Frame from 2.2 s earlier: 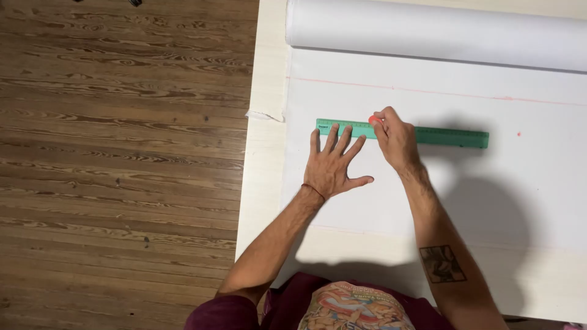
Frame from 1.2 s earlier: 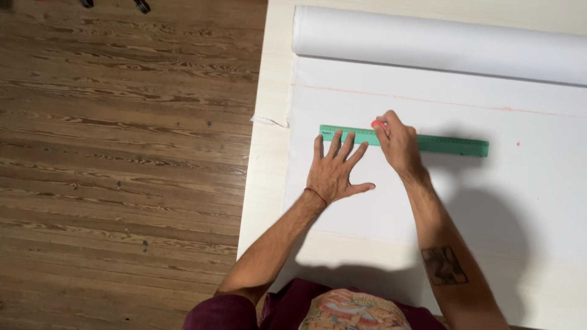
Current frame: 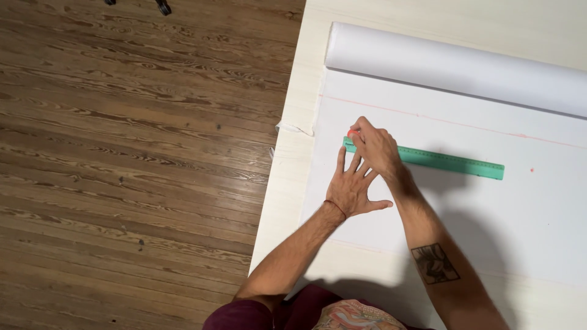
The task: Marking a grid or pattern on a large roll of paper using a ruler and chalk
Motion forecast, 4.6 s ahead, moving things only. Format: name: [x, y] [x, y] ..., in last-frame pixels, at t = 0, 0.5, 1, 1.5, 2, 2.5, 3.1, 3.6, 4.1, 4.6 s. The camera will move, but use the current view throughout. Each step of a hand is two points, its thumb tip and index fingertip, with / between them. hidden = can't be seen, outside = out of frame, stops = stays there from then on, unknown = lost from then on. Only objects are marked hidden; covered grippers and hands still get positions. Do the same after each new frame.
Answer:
green plastic ruler: [424, 159] [423, 159] [424, 159] [426, 161] [427, 187] [478, 244] outside outside outside outside
red tailor's chalk: [352, 134] [353, 133] [352, 130] [389, 154] [433, 266] [460, 282] outside outside outside outside
left hand: [391, 206]/[384, 159] [393, 207]/[385, 159] [393, 207]/[385, 159] [391, 206]/[386, 162] [392, 227]/[387, 186] [439, 281]/[434, 243] outside/[586, 242] outside outside outside
right hand: [354, 138]/[353, 131] [353, 137]/[353, 131] [352, 135]/[351, 127] [395, 154]/[393, 153] [435, 271]/[430, 264] [463, 288]/[459, 284] outside outside outside outside

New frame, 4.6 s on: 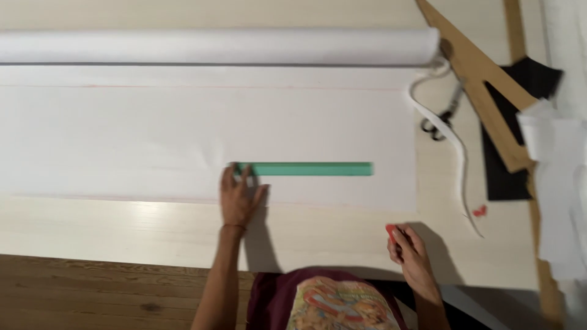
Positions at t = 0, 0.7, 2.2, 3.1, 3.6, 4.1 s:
green plastic ruler: [302, 169] [406, 171] [431, 168] [428, 169] [425, 167] [414, 164]
red tailor's chalk: [391, 230] [426, 191] [445, 184] [444, 185] [402, 162] [386, 160]
left hand: [266, 185]/[249, 166] [373, 201]/[364, 171] [395, 208]/[385, 173] [394, 211]/[389, 177] [397, 211]/[386, 176] [392, 207]/[381, 174]
right hand: [395, 231]/[386, 232] [426, 192]/[427, 192] [447, 187]/[447, 187] [444, 188]/[445, 186] [404, 163]/[404, 163] [387, 160]/[387, 157]

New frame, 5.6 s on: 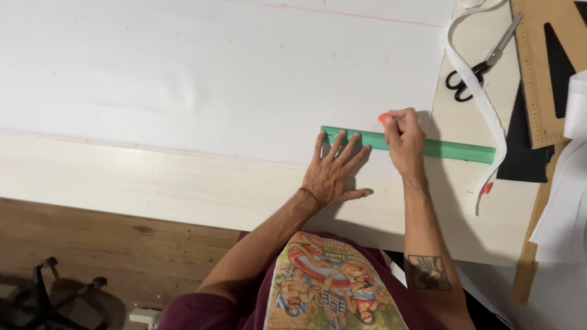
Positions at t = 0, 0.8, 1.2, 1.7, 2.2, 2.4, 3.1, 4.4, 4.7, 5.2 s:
green plastic ruler: [408, 145] [398, 145] [398, 144] [400, 144] [396, 151] [374, 155] [317, 143] [310, 135] [308, 136] [296, 133]
red tailor's chalk: [384, 118] [327, 121] [326, 123] [326, 121] [402, 132] [399, 157] [322, 165] [325, 158] [325, 157] [275, 119]
left hand: [371, 194]/[369, 146] [357, 199]/[356, 150] [356, 198]/[355, 149] [357, 198]/[356, 149] [355, 200]/[356, 154] [334, 199]/[334, 156] [276, 188]/[275, 145] [272, 180]/[266, 138] [271, 181]/[266, 138] [266, 177]/[259, 135]
right hand: [389, 118]/[389, 115] [326, 123]/[328, 118] [326, 125]/[328, 122] [325, 123]/[328, 120] [405, 135]/[402, 133] [400, 159]/[403, 157] [319, 168]/[325, 166] [323, 161]/[328, 160] [323, 160]/[328, 159] [274, 119]/[277, 113]

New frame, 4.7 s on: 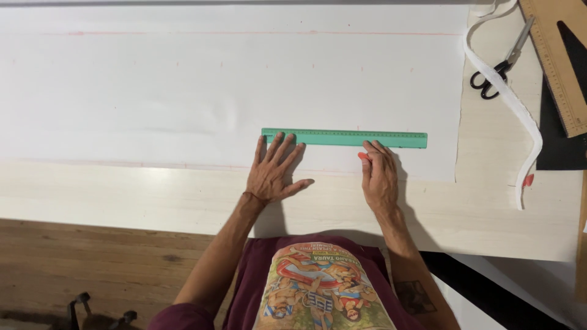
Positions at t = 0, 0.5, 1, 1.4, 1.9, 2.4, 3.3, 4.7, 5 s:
green plastic ruler: [344, 138] [333, 136] [327, 133] [326, 133] [327, 133] [329, 134] [320, 135] stops
red tailor's chalk: [362, 156] [311, 126] [306, 123] [307, 125] [309, 121] [321, 106] [259, 123] stops
left hand: [311, 184]/[304, 144] [306, 180]/[298, 141] [303, 177]/[295, 139] [303, 178]/[295, 140] [303, 177]/[295, 139] [303, 179]/[295, 140] [294, 187]/[288, 142] stops
right hand: [361, 158]/[365, 158] [311, 125]/[313, 120] [305, 124]/[308, 121] [305, 126]/[309, 123] [306, 124]/[310, 123] [322, 109]/[325, 106] [256, 124]/[262, 121] stops

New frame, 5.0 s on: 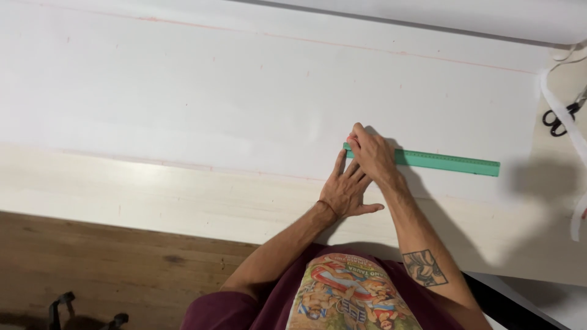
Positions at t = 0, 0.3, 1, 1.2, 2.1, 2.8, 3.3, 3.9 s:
green plastic ruler: [421, 159] [422, 163] [431, 167] [436, 168] [433, 167] [419, 165] stops
red tailor's chalk: [349, 138] [349, 140] [477, 187] [471, 191] [447, 174] [352, 140] stops
left hand: [384, 208]/[380, 163] [383, 211]/[380, 166] [390, 211]/[388, 168] [391, 212]/[391, 169] [388, 210]/[388, 167] [375, 209]/[375, 171] stops
right hand: [349, 142]/[352, 139] [347, 142]/[352, 141] [480, 187]/[478, 185] [474, 190]/[471, 189] [448, 174]/[445, 173] [350, 140]/[355, 137] stops

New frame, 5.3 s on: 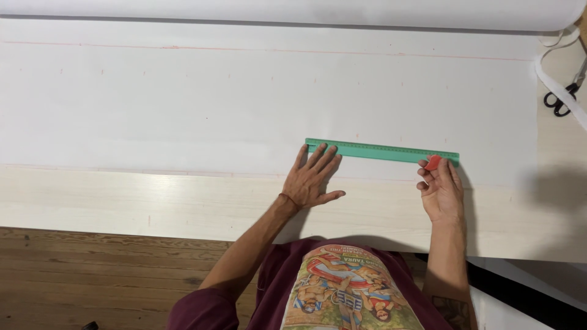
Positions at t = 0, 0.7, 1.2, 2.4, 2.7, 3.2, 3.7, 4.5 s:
green plastic ruler: [382, 152] [343, 146] [347, 143] [348, 142] [348, 143] [344, 141] [338, 140] [347, 142]
red tailor's chalk: [433, 162] [401, 166] [385, 163] [388, 160] [387, 161] [363, 135] [351, 135] [364, 93]
left hand: [345, 195]/[342, 156] [313, 187]/[301, 150] [321, 186]/[311, 148] [322, 184]/[313, 146] [326, 185]/[318, 147] [329, 185]/[321, 147] [324, 181]/[316, 146] [330, 183]/[321, 147]
right hand: [446, 159]/[433, 156] [398, 167]/[401, 162] [381, 164]/[383, 160] [388, 160]/[386, 153] [386, 160]/[386, 153] [365, 137]/[366, 132] [355, 123]/[356, 121] [370, 92]/[368, 94]

